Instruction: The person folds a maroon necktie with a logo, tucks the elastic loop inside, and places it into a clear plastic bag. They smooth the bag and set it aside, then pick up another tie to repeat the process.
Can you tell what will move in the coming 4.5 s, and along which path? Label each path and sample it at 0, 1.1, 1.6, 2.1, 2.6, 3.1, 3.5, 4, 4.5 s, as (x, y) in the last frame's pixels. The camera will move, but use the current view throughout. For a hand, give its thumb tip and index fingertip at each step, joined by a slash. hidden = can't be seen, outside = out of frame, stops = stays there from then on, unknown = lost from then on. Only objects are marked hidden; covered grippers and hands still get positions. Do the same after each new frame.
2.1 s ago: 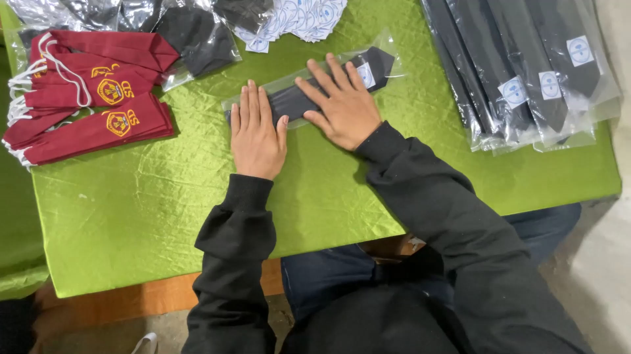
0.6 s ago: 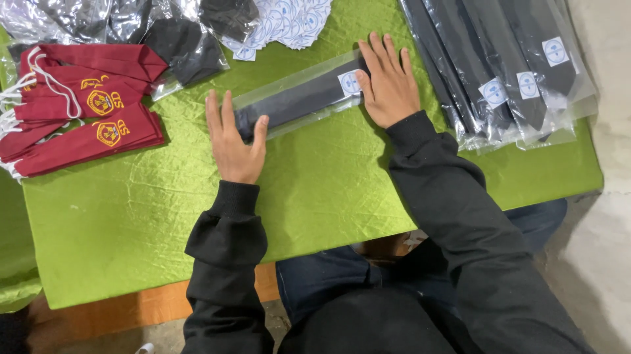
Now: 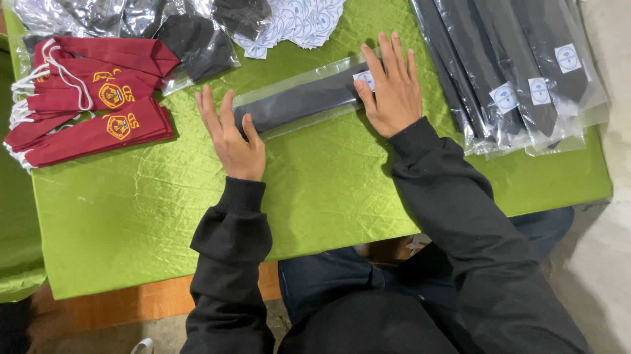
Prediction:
black necktie in clear plastic bag: (311, 97) (314, 96) (313, 96) (325, 120) (355, 153) (352, 160) (351, 166) (345, 169) (344, 173)
left hand: (241, 111)/(233, 92) (285, 120)/(274, 92) (237, 109)/(215, 96) (241, 103)/(231, 83) (329, 78)/(307, 53) (333, 84)/(329, 68) (329, 85)/(335, 81) (327, 86)/(329, 80) (334, 86)/(335, 83)
right hand: (357, 79)/(364, 47) (365, 78)/(376, 47) (369, 78)/(379, 52) (355, 110)/(353, 88) (348, 96)/(349, 86) (354, 78)/(359, 106) (346, 92)/(342, 80) (349, 86)/(354, 58) (356, 81)/(358, 106)

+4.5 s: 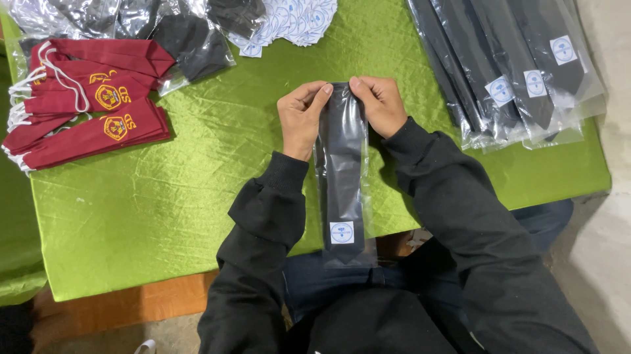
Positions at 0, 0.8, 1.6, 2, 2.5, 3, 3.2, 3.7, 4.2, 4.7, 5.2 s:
black necktie in clear plastic bag: (343, 170) (353, 128) (349, 70) (540, 19) (556, 13) (554, 4) (546, 3) (554, 16) stops
maroon necktie with yellow logo: (97, 136) (97, 136) (97, 136) (97, 136) (97, 136) (97, 136) (97, 136) (97, 136) (94, 141) (89, 141) (294, 108)
left hand: (331, 83)/(333, 80) (341, 100)/(329, 77) (267, 76)/(256, 53) (306, 83)/(319, 77) (312, 85)/(327, 86) (312, 86)/(326, 88) (314, 87)/(327, 90) (321, 90)/(324, 88) (160, 108)/(139, 113) (127, 115)/(123, 110) (338, 113)/(343, 123)
right hand: (353, 78)/(356, 103) (365, 69)/(363, 89) (366, 98)/(368, 82) (567, 5)/(574, 22) (536, 78)/(561, 39) (503, 75)/(525, 55) (495, 77)/(521, 59) (324, 104)/(316, 76) (330, 90)/(327, 80) (329, 92)/(326, 82) (337, 77)/(334, 80)

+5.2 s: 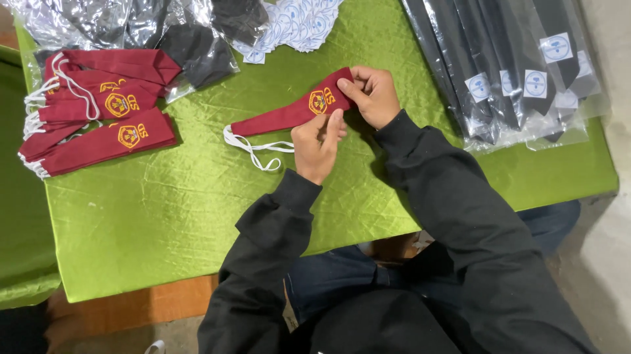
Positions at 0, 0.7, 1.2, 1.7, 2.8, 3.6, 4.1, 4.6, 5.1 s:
maroon necktie with yellow logo: (296, 110) (300, 105) (315, 100) (325, 96) (320, 100) (313, 99) (287, 102) (289, 107) (296, 105)
maroon necktie with yellow logo: hidden hidden (272, 105) (154, 143) (152, 143) (102, 144) stops
left hand: (339, 115)/(344, 124) (169, 108)/(164, 102) (114, 122)/(144, 116) (28, 182)/(27, 165) (121, 159)/(104, 156) (364, 158)/(358, 128) (306, 86)/(311, 64) (295, 87)/(312, 66) (317, 93)/(309, 80)
right hand: (338, 79)/(335, 82) (345, 76)/(347, 66) (371, 59)/(371, 62) (377, 53)/(376, 61) (373, 54)/(371, 62) (365, 57)/(362, 59) (358, 61)/(353, 85) (349, 71)/(328, 84) (339, 76)/(342, 90)

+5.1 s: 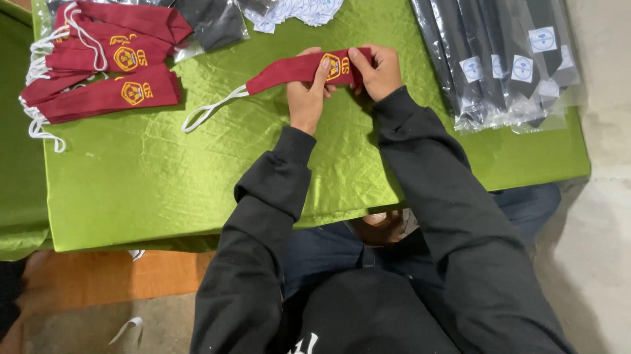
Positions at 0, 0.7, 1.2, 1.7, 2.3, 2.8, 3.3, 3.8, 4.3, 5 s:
maroon necktie with yellow logo: (308, 69) (310, 73) (311, 85) (309, 85) (308, 79) stops
left hand: (327, 62)/(320, 51) (336, 70)/(326, 64) (347, 88)/(340, 83) (346, 85)/(338, 75) (342, 73)/(342, 62) (345, 70)/(343, 61) (343, 73)/(342, 65) stops
right hand: (349, 49)/(350, 64) (354, 55)/(355, 74) (348, 76)/(357, 97) (354, 75)/(358, 92) (376, 55)/(368, 64) (360, 53)/(356, 68) (361, 53)/(356, 68) (357, 56)/(353, 69) stops

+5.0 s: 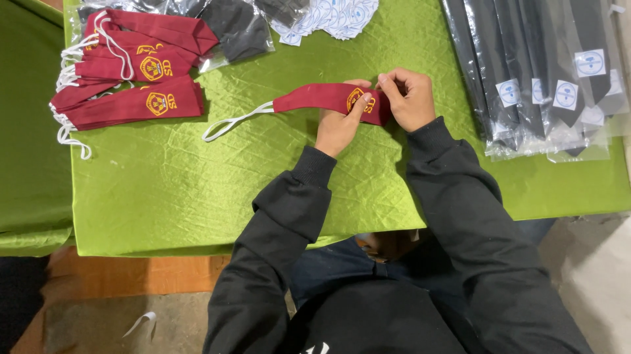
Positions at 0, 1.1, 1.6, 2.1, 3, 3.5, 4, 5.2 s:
maroon necktie with yellow logo: (330, 96) (330, 96) (328, 96) (327, 94) (325, 94) (326, 92) (327, 86) (322, 84)
left hand: (370, 95)/(368, 85) (369, 97)/(369, 86) (356, 88)/(368, 86) (340, 82)/(370, 86) (336, 79)/(368, 85) (333, 78)/(366, 82) (336, 70)/(369, 78) (336, 72)/(340, 64)
right hand: (380, 74)/(377, 87) (380, 78)/(378, 91) (380, 76)/(377, 93) (375, 79)/(373, 93) (378, 73)/(382, 97) (372, 79)/(380, 101) (369, 87)/(381, 108) (357, 76)/(360, 67)

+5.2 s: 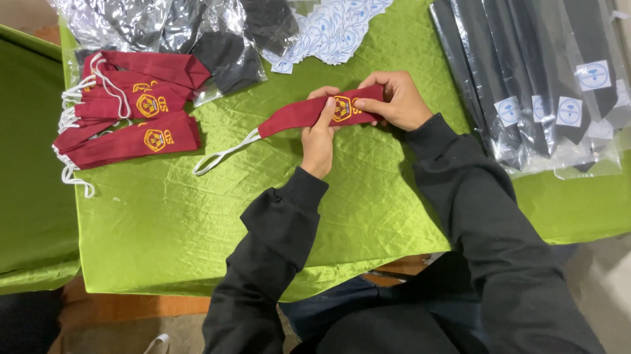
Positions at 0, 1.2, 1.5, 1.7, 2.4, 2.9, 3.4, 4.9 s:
maroon necktie with yellow logo: (317, 112) (311, 112) (311, 111) (312, 111) (319, 108) (330, 110) (339, 106) (366, 98)
left hand: (331, 99)/(335, 91) (343, 101)/(335, 97) (340, 103)/(333, 96) (339, 103)/(333, 96) (329, 101)/(330, 82) (345, 106)/(333, 85) (342, 104)/(337, 89) (350, 110)/(346, 94)
right hand: (353, 103)/(355, 93) (371, 78)/(365, 109) (366, 84)/(365, 110) (366, 85)/(366, 107) (374, 73)/(366, 99) (352, 102)/(362, 107) (369, 75)/(370, 96) (383, 73)/(371, 99)

